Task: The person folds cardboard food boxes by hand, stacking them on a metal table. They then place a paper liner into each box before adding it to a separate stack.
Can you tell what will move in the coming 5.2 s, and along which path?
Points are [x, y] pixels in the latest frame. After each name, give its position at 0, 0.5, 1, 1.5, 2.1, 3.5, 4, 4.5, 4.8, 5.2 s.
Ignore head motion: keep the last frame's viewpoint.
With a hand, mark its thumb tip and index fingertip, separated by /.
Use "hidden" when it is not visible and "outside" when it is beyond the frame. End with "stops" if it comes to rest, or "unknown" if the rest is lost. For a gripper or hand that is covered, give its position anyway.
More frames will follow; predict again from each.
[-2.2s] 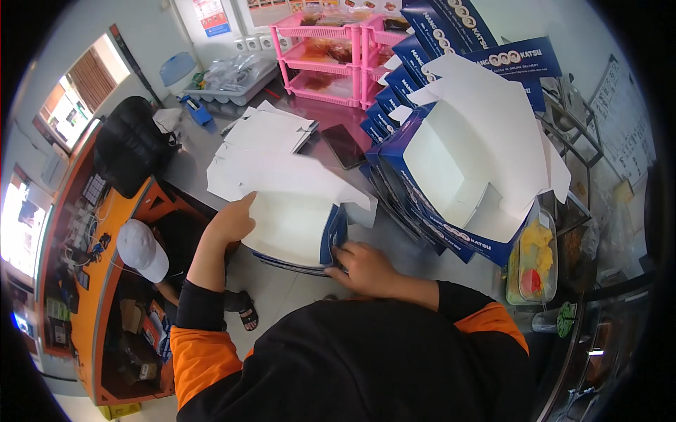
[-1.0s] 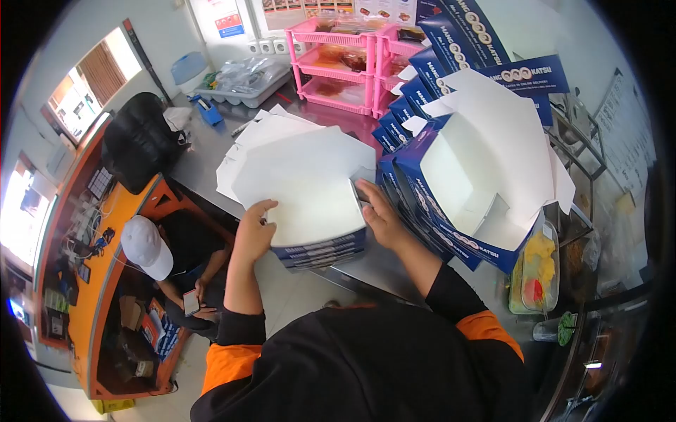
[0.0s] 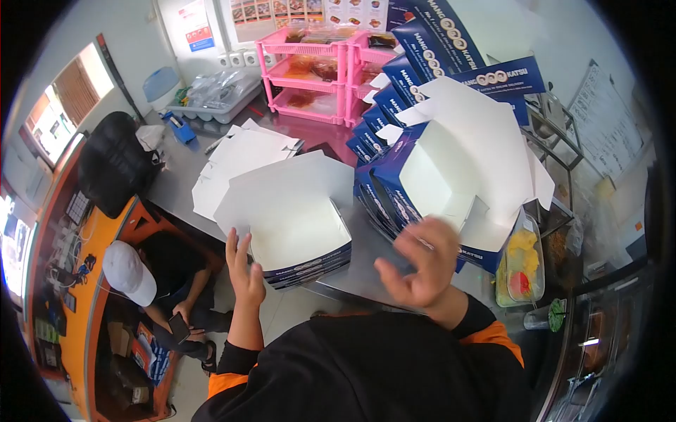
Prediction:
stack of nested blue food boxes: [306, 269] [306, 269] [306, 269] [306, 269] [306, 269] [293, 285] [299, 275] stops
blue and white food box: [457, 174] [379, 184] [281, 219] [294, 191] [282, 218] [285, 230] [286, 216] [286, 216] [286, 216] hidden
blue and white food box: hidden [480, 204] [480, 204] [480, 204] [480, 204] [480, 204] [474, 187] [514, 166] [346, 223] [284, 177]
left hand: [262, 259]/[251, 238] [295, 283]/[252, 230] [226, 233]/[217, 208] [216, 228]/[224, 225] [241, 243]/[245, 228] [241, 243]/[238, 234] [285, 264]/[263, 255] [247, 252]/[230, 223] [293, 224]/[260, 177] [250, 202]/[230, 177]
right hand: [389, 256]/[403, 232] [377, 253]/[371, 245] [344, 228]/[350, 177] [344, 201]/[355, 178] [338, 253]/[334, 216] [324, 261]/[325, 229] [417, 237]/[425, 213] [518, 235]/[517, 232] [391, 274]/[384, 255] [355, 188]/[346, 170]

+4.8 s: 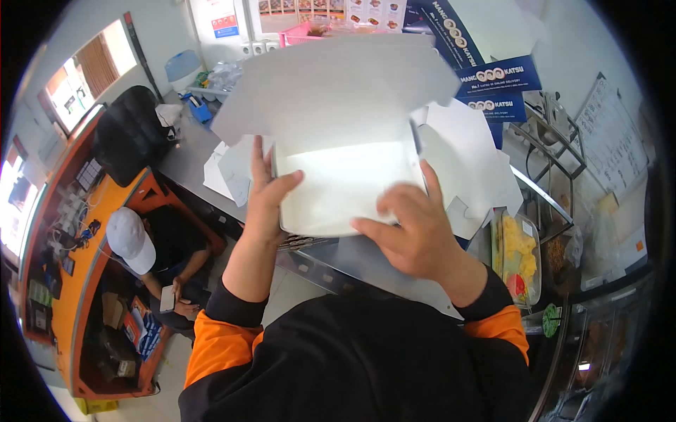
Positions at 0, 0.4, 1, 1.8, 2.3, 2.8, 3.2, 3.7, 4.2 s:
stack of nested blue food boxes: [301, 242] [301, 242] [301, 242] [281, 222] [279, 230] [283, 225] stops
blue and white food box: [343, 167] [295, 139] [277, 164] [276, 171] [274, 177] [281, 178] [281, 178] hidden hidden
blue and white food box: [467, 174] [467, 174] [467, 174] [467, 174] [467, 174] [467, 174] [426, 136] [266, 142] [265, 146]
left hand: [298, 174]/[273, 139] [261, 162]/[245, 143] [233, 191]/[242, 183] [234, 181]/[235, 174] [232, 186]/[234, 182] [236, 208]/[242, 194] [248, 212]/[239, 196] [231, 168]/[218, 137] [228, 178]/[230, 163]
right hand: [384, 230]/[377, 206] [357, 156]/[351, 145] [325, 199]/[326, 176] [314, 193]/[319, 178] [314, 201]/[312, 183] [384, 185]/[412, 152] [395, 184]/[392, 178] [347, 166]/[379, 112] [316, 170]/[315, 165]

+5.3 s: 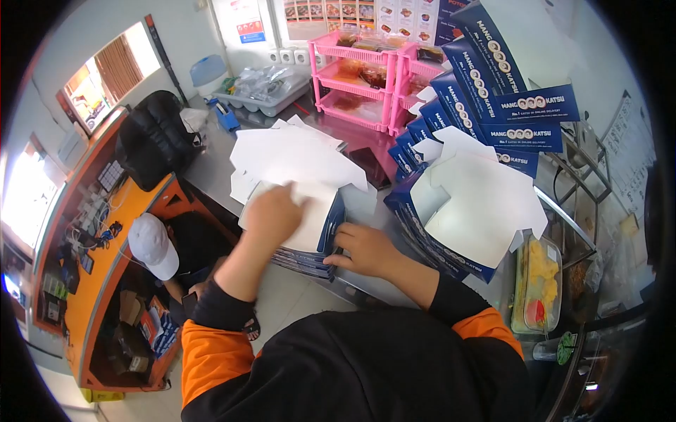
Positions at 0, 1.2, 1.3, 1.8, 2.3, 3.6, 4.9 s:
stack of nested blue food boxes: [302, 260] [317, 254] [316, 252] [319, 251] [325, 257] [319, 284] [319, 284]
blue and white food box: [299, 200] [311, 195] [313, 195] [313, 195] [319, 198] [298, 216] hidden
blue and white food box: [475, 207] [475, 207] [475, 207] [475, 207] [475, 207] [411, 231] [299, 193]
left hand: [306, 200]/[290, 185] [272, 224]/[282, 200] [272, 232]/[284, 198] [272, 234]/[283, 206] [278, 235]/[284, 209] [370, 235]/[357, 196] [249, 207]/[258, 185]
right hand: [328, 264]/[337, 246] [356, 223]/[357, 200] [356, 217]/[360, 198] [362, 214]/[362, 195] [355, 217]/[361, 191] [471, 288]/[508, 248] [347, 251]/[352, 238]

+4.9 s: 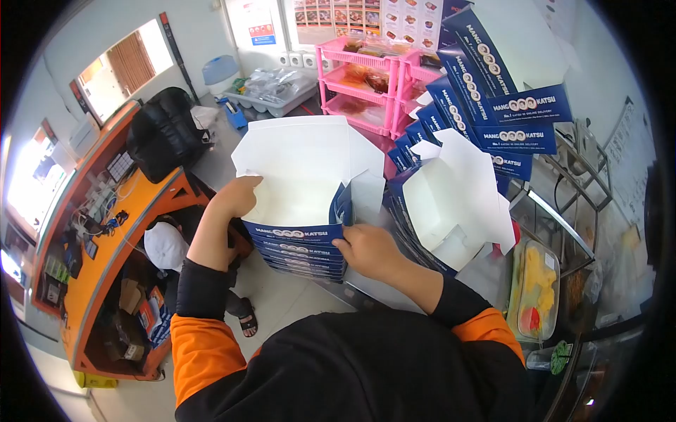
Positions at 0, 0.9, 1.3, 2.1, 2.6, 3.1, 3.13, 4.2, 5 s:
stack of nested blue food boxes: [299, 256] [287, 257] [307, 232] [293, 219] stops
blue and white food box: [296, 187] [296, 198] [317, 182] [320, 176] [320, 176] hidden hidden hidden hidden
blue and white food box: [449, 204] [449, 204] [449, 204] [449, 204] [453, 199] [372, 185] [367, 180] [304, 160] [302, 165]
left hand: [250, 198]/[259, 179] [259, 197]/[263, 192] [271, 199]/[282, 183] [267, 212]/[272, 186] [350, 230]/[334, 173] [301, 181]/[296, 149] [295, 175]/[291, 146] [262, 174]/[263, 175] [264, 177]/[265, 179]
right hand: [337, 242]/[344, 231] [329, 233]/[328, 220] [360, 202]/[358, 182] [387, 219]/[410, 190] [416, 252]/[410, 240] [429, 227]/[461, 178] [423, 225]/[446, 178] [351, 208]/[358, 200] [343, 193]/[350, 170]

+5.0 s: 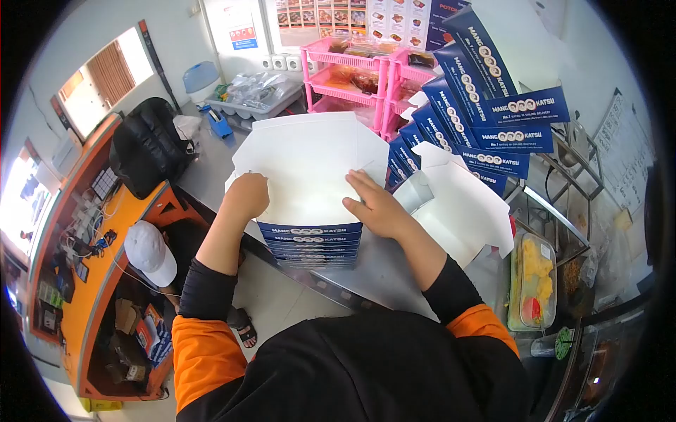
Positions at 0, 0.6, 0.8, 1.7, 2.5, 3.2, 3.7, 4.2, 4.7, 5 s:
blue and white food box: [308, 181] [310, 185] [308, 196] [308, 196] hidden hidden hidden hidden hidden hidden
blue and white food box: [456, 208] [456, 208] [449, 204] [413, 214] [301, 165] [309, 181] [308, 193] [320, 184] stops
blue and white food box: hidden hidden hidden hidden [440, 197] [440, 197] [440, 197] [440, 197] [453, 204] [462, 224]
left hand: [258, 190]/[259, 192] [264, 191]/[260, 189] [258, 192]/[252, 186] [344, 225]/[337, 176] [249, 210]/[263, 203] [256, 192]/[264, 176] [260, 197]/[265, 185] [243, 195]/[250, 184] [290, 224]/[262, 199] [354, 260]/[334, 221]
right hand: [345, 204]/[350, 178] [355, 209]/[359, 179] [405, 242]/[418, 217] [468, 264]/[488, 204] [347, 189]/[355, 182] [354, 224]/[359, 210] [351, 219]/[345, 203] [372, 219]/[378, 194] [428, 261]/[427, 256] [438, 279]/[447, 280]

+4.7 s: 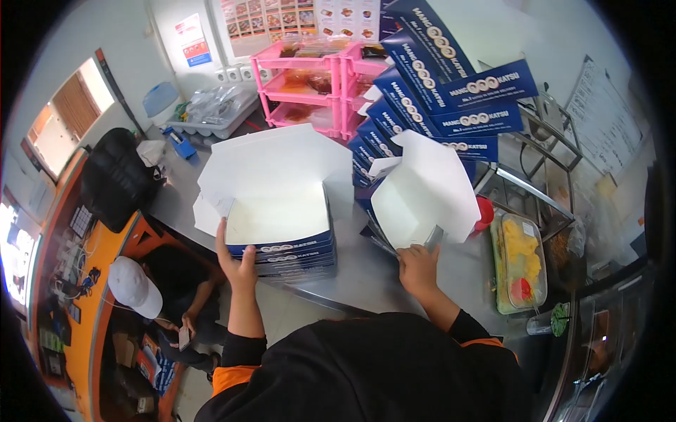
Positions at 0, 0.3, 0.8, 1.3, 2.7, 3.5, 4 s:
stack of nested blue food boxes: [290, 261] [290, 261] [290, 261] [290, 261] [290, 261] [260, 267] [301, 256]
blue and white food box: [420, 198] [433, 218] [435, 259] [312, 185] [248, 201] [246, 204] [286, 191]
left hand: [251, 245]/[222, 223] [315, 278]/[285, 243] [392, 263]/[365, 207] [246, 184]/[240, 160] [209, 207]/[215, 189] [201, 221]/[217, 201] [249, 229]/[251, 220]
right hand: [402, 260]/[400, 255] [416, 277]/[425, 277] [442, 294]/[451, 272] [372, 219]/[385, 179] [279, 223]/[283, 201] [305, 229]/[305, 207] [346, 207]/[338, 187]

